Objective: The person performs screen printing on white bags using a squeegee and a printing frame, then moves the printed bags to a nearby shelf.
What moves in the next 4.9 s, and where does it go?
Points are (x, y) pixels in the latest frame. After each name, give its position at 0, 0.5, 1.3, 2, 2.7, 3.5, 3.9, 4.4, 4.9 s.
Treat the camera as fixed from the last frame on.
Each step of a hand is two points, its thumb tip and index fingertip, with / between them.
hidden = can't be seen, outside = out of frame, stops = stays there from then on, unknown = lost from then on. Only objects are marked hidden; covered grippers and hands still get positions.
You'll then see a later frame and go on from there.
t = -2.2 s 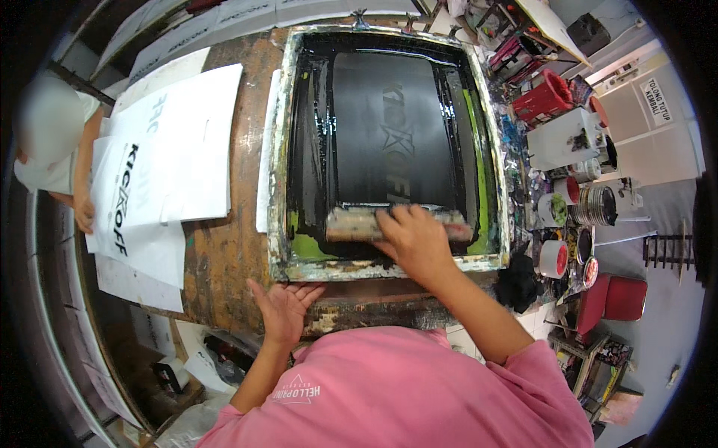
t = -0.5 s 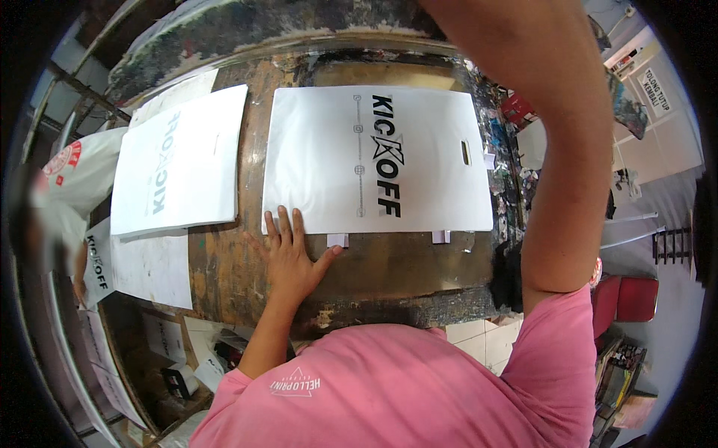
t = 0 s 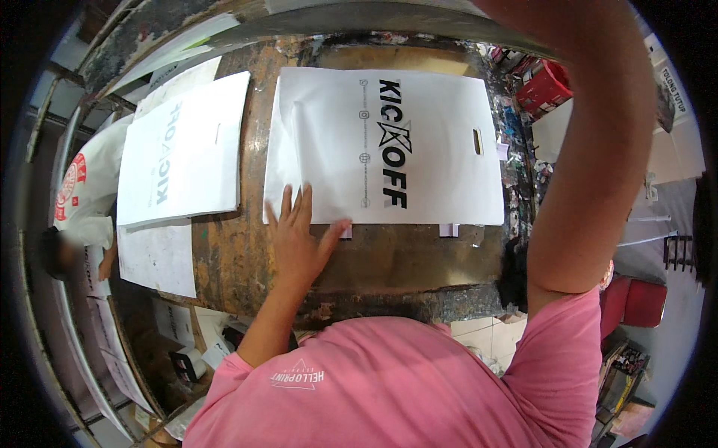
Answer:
wooden squeegee: hidden outside (386, 135) (384, 112) (396, 233) hidden hidden outside (393, 197)
ink-stained screen printing frame: (337, 13) (301, 7) (368, 140) (376, 153) (383, 152) (265, 20) (304, 9) (280, 28) (326, 149)
white KICKOFF bag: (381, 148) (317, 163) (163, 168) (163, 168) (163, 168) hidden hidden hidden hidden
white KICKOFF bag: hidden (479, 189) hidden hidden hidden (372, 147) (362, 129) (239, 188) (158, 212)
left hand: (342, 222)/(311, 184) (208, 197)/(201, 179) (242, 264)/(295, 248) (246, 270)/(298, 266) (248, 261)/(295, 245) (343, 230)/(302, 195) (285, 173)/(270, 153) (155, 210)/(148, 199) (212, 275)/(271, 224)

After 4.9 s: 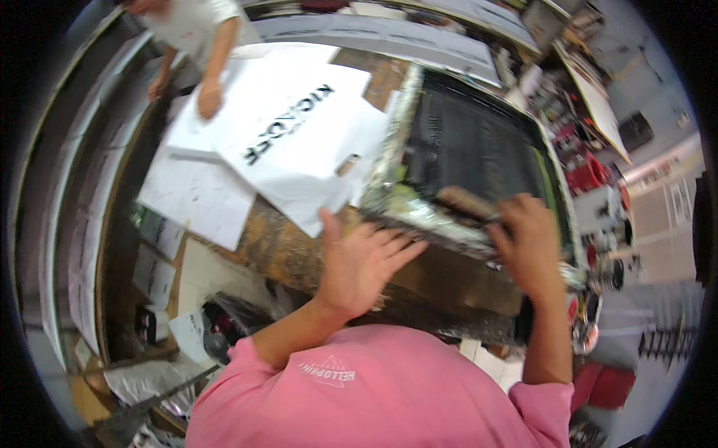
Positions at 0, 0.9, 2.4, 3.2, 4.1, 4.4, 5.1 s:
wooden squeegee: (494, 215) (475, 120) hidden (566, 65) (458, 215) (476, 129) (465, 193)
ink-stained screen printing frame: (477, 162) (464, 176) (547, 86) (537, 83) (463, 181) (465, 176) (467, 172)
white KICKOFF bag: hidden hidden (467, 179) (331, 151) (299, 121) stops
left hand: (335, 219)/(395, 201) (297, 263)/(348, 265) (420, 245)/(393, 199) (226, 142)/(224, 123) (326, 243)/(366, 255) (316, 254)/(361, 258) (320, 247)/(371, 250)
right hand: (494, 225)/(504, 199) (463, 118)/(471, 114) (587, 63)/(587, 96) (583, 66)/(584, 73) (443, 226)/(451, 207) (461, 131)/(469, 126) (449, 196)/(460, 188)

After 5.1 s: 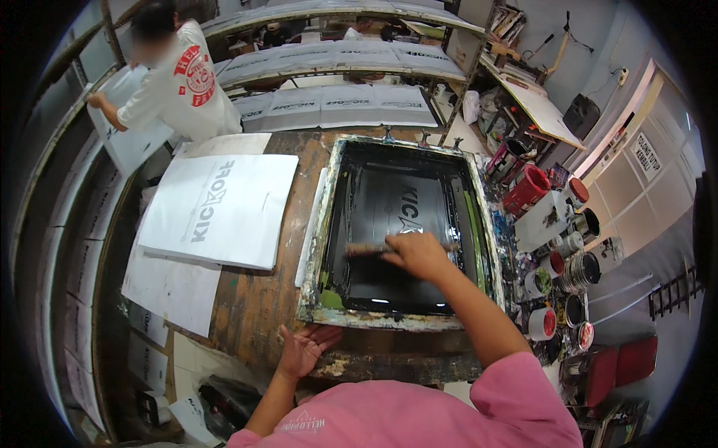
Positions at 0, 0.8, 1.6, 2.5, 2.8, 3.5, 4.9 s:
wooden squeegee: (402, 250) (465, 139) hidden (404, 313) (402, 261) (407, 183) (477, 77)
ink-stained screen printing frame: (398, 230) (478, 183) (404, 107) (405, 237) (400, 239) (404, 236) (499, 125)
white KICKOFF bag: hidden (398, 249) (353, 229) (228, 204) (228, 204) (228, 204) hidden
white KICKOFF bag: hidden hidden (461, 217) hidden hidden hidden (423, 224)
left hand: (277, 325)/(324, 320) (355, 307)/(328, 271) (251, 238)/(242, 218) (283, 309)/(325, 315) (278, 324)/(320, 330) (268, 335)/(317, 328) (359, 249)/(338, 225)
right hand: (385, 257)/(396, 246) (425, 136)/(448, 139) (438, 64)/(458, 100) (388, 324)/(395, 307) (388, 275)/(393, 255) (391, 187)/(401, 180) (446, 74)/(452, 83)

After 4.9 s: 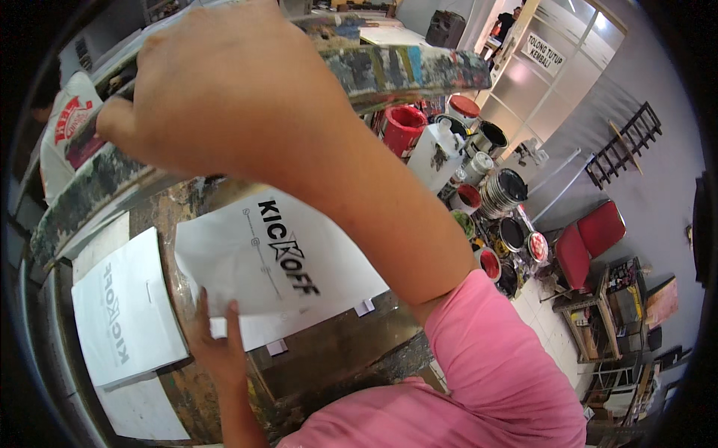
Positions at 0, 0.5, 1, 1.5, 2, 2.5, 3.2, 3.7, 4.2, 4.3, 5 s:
wooden squeegee: (191, 73) (204, 118) (180, 155) (279, 312) (293, 293) (249, 170) (263, 300) hidden hidden hidden (205, 235)
ink-stained screen printing frame: (258, 112) (240, 162) (193, 206) (232, 303) (279, 266) (281, 270) (250, 305) (168, 232) (164, 199) (163, 194) (193, 275)
white KICKOFF bag: (275, 252) (196, 297) (140, 319) (125, 377) (125, 377) (125, 377) hidden hidden hidden hidden hidden
white KICKOFF bag: (286, 325) (286, 325) (286, 325) (286, 325) (286, 325) (286, 325) (286, 325) (286, 325) (260, 259) (245, 275) (148, 330)
left hand: (232, 312)/(203, 297) (129, 365)/(108, 343) (90, 363)/(73, 344) (178, 412)/(205, 358) (224, 412)/(259, 388) (225, 422)/(253, 408) (159, 428)/(184, 375) (286, 355)/(230, 334) (209, 315)/(198, 283) (179, 329)/(166, 302) (153, 368)/(128, 329)
right hand: (128, 120)/(168, 105) (141, 158)/(194, 131) (148, 179)/(196, 140) (286, 326)/(282, 293) (290, 308)/(282, 289) (234, 183)/(241, 169) (265, 316)/(271, 287) (140, 132)/(196, 137) unknown

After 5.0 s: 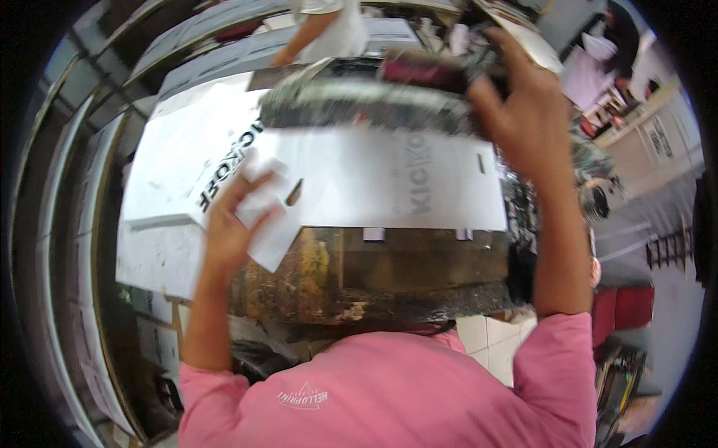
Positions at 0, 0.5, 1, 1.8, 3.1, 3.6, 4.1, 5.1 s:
wooden squeegee: (460, 76) (414, 246) (406, 92) (443, 217) outside (465, 9) (465, 83) (403, 100)
ink-stained screen printing frame: (415, 101) (410, 164) (408, 165) (445, 156) (456, 29) (428, 38) (445, 109) (404, 163)
white KICKOFF bag: (398, 181) hidden hidden hidden (425, 140) (278, 194) (309, 21) (309, 21)
left hand: (239, 198)/(228, 151) (288, 264)/(322, 259) (273, 292)/(310, 284) (252, 279)/(311, 249) (322, 176)/(321, 156) (165, 175)/(167, 162) (261, 193)/(280, 157) (280, 287)/(330, 275)
right hand: (474, 82)/(489, 36) (403, 256)/(407, 234) (390, 95)/(399, 89) (423, 224)/(441, 203) outside (476, 9)/(488, 8) (467, 86)/(483, 69) (391, 105)/(398, 97)

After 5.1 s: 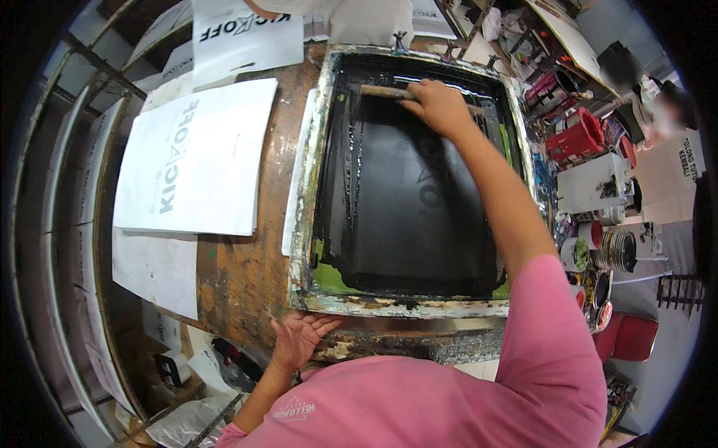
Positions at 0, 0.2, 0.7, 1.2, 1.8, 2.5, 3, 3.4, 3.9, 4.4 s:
wooden squeegee: (421, 100) (415, 74) (431, 250) (501, 159) outside outside outside outside outside hidden
ink-stained screen printing frame: (413, 185) (407, 181) (414, 187) (430, 182) (473, 17) (444, 6) (413, 12) (406, 5) (421, 11) (485, 57)
white KICKOFF bag: (411, 319) (411, 319) (411, 319) (411, 319) (431, 216) (382, 236) (376, 215) (388, 229) (324, 192) (206, 178)
left hand: (263, 318)/(319, 303) (259, 320)/(312, 309) (264, 312)/(319, 299) (355, 289)/(323, 221) (378, 250)/(336, 210) (303, 235)/(290, 212) (269, 213)/(258, 206) (286, 197)/(277, 185) (184, 181)/(194, 182) (154, 182)/(125, 189)
right hand: (405, 105)/(414, 95) (404, 79)/(414, 72) (410, 252)/(430, 234) (496, 187)/(541, 170) outside outside outside outside outside outside/(570, 36)

